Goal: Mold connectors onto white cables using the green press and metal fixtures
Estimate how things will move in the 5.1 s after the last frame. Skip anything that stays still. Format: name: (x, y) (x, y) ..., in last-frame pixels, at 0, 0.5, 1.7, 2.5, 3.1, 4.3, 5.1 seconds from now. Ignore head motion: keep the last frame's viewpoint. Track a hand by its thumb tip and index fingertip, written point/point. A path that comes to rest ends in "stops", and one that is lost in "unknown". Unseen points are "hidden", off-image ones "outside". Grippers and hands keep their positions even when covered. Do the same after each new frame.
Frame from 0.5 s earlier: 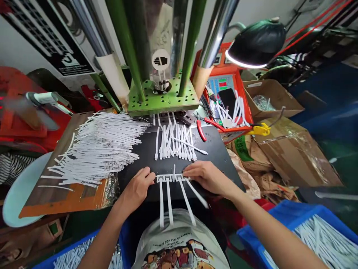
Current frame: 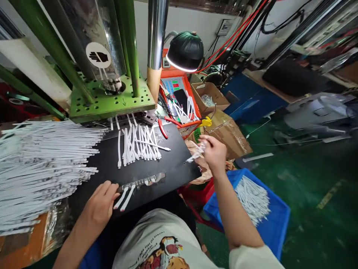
slotted metal fixture bar: (140, 182) (142, 182) (131, 188) (143, 184) (146, 182) (144, 184) (141, 186)
set of four white cables: (126, 197) (145, 205) hidden hidden hidden hidden hidden
left hand: (117, 191)/(122, 190) (131, 195)/(139, 187) (62, 191)/(68, 190) (129, 185)/(132, 181) (129, 186)/(133, 187) (132, 192)/(136, 190) (94, 172)/(99, 173)
right hand: (204, 142)/(197, 138) (154, 187)/(145, 186) (96, 169)/(96, 170) (148, 186)/(143, 188) (131, 167)/(126, 175) (155, 185)/(151, 186) (147, 144)/(151, 144)

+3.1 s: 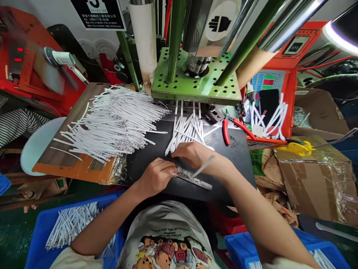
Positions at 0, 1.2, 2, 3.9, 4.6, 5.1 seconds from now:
slotted metal fixture bar: hidden (194, 88) (194, 88) (194, 93) (186, 161) (186, 161)
set of four white cables: (188, 109) (188, 109) (188, 109) (195, 104) (195, 144) (195, 144)
set of four white cables: hidden hidden (195, 192) (195, 192) (190, 191) (191, 104)
left hand: (176, 173)/(178, 175) (177, 180)/(181, 181) (162, 148)/(166, 151) (169, 104)/(174, 101) (155, 171)/(163, 172) (169, 92)/(178, 86)
right hand: (182, 156)/(174, 161) (201, 188)/(196, 186) (202, 140)/(206, 142) (213, 106)/(209, 103) (214, 188)/(202, 179) unknown

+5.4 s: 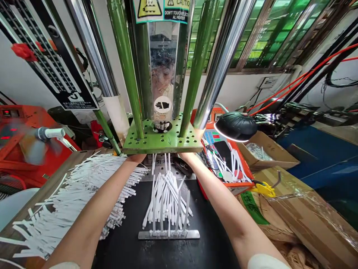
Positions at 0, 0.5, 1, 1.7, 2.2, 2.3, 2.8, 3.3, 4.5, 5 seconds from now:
slotted metal fixture bar: (169, 235) (169, 235) (169, 235) (169, 235) (169, 235) (169, 235) (166, 262) (169, 260) outside outside
set of four white cables: (170, 213) (170, 213) (170, 213) (170, 213) (170, 213) (170, 213) outside outside hidden hidden
white plastic molding runner: hidden hidden hidden hidden hidden hidden (167, 258) (234, 223) hidden hidden

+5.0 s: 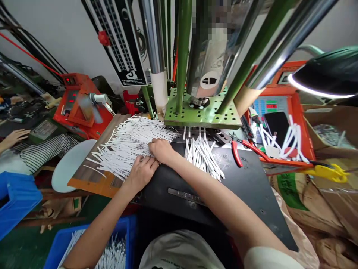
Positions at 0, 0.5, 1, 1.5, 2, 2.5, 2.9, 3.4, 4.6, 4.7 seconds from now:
slotted metal fixture bar: (187, 197) (187, 197) (196, 195) (194, 198) (194, 199) (190, 198) (190, 198) (193, 200) (192, 204) (192, 204)
short white cable: hidden hidden (197, 202) (192, 214) (183, 207) (198, 209) stops
short white cable: hidden hidden (217, 229) (217, 225) (211, 225) (209, 213) stops
short white cable: hidden hidden hidden hidden hidden hidden hidden (164, 204) (186, 200) (186, 200)
short white cable: hidden hidden hidden hidden hidden hidden (167, 160) (230, 223) (221, 209) (221, 209)
left hand: (154, 164)/(158, 163) (182, 175)/(185, 179) (187, 194)/(193, 193) (190, 197)/(191, 199) (189, 198)/(190, 201) (161, 182)/(163, 180) (153, 172)/(156, 173) (177, 187)/(182, 186) unknown
right hand: (152, 149)/(151, 149) (209, 183)/(206, 184) (206, 208)/(200, 205) (205, 208)/(200, 205) (204, 208)/(199, 205) (159, 159)/(157, 159) (180, 165)/(179, 168) (212, 209)/(208, 207) unknown

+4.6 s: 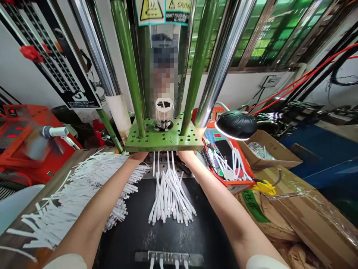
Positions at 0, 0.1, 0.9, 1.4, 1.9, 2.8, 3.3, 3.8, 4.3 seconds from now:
slotted metal fixture bar: hidden hidden (171, 236) (171, 236) (171, 236) (171, 236) (171, 236) (171, 236) (169, 249)
slotted metal fixture bar: (169, 259) (169, 259) (172, 251) hidden hidden hidden hidden hidden hidden
set of four white cables: hidden hidden (170, 213) (170, 213) (170, 213) (170, 213) (170, 213) (170, 213) outside
short white cable: (162, 264) (162, 264) outside (159, 202) (158, 165) (151, 175) stops
short white cable: (177, 265) (177, 265) outside (169, 199) (166, 163) (162, 165) stops
short white cable: (152, 264) (152, 264) outside (150, 199) (153, 165) (148, 172) stops
short white cable: (186, 265) (186, 265) outside (178, 196) (172, 164) (168, 165) stops

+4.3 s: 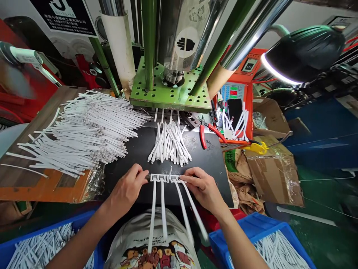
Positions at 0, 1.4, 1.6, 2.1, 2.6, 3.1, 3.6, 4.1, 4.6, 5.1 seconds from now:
slotted metal fixture bar: (167, 178) (156, 187) (156, 187) (156, 187) (165, 181) (165, 181) (166, 183) (158, 181) (164, 181) (166, 182)
set of four white cables: (173, 209) (197, 148) (186, 144) hidden hidden hidden hidden hidden hidden hidden
short white cable: hidden hidden hidden hidden (134, 204) (163, 203) (167, 200) (171, 198) stops
short white cable: hidden hidden hidden hidden (201, 182) (187, 198) (182, 196) stops
short white cable: hidden hidden hidden hidden hidden hidden hidden hidden (122, 194) (143, 181)
short white cable: hidden hidden hidden hidden hidden hidden hidden hidden (208, 192) (192, 207)
left hand: (143, 176)/(150, 174) (165, 156)/(155, 165) (152, 153)/(149, 154) (118, 153)/(121, 154) (152, 173)/(155, 170) (163, 183)/(164, 184) (162, 184)/(162, 183) (90, 151)/(97, 151) (138, 164)/(142, 160) (152, 184)/(156, 184)
right hand: (186, 178)/(178, 178) (191, 155)/(198, 163) (188, 145)/(191, 143) (125, 139)/(123, 139) (176, 185)/(174, 184) (173, 186)/(170, 187) (170, 175)/(161, 179) (133, 146)/(130, 148) (183, 188)/(179, 187) (184, 189)/(175, 185)

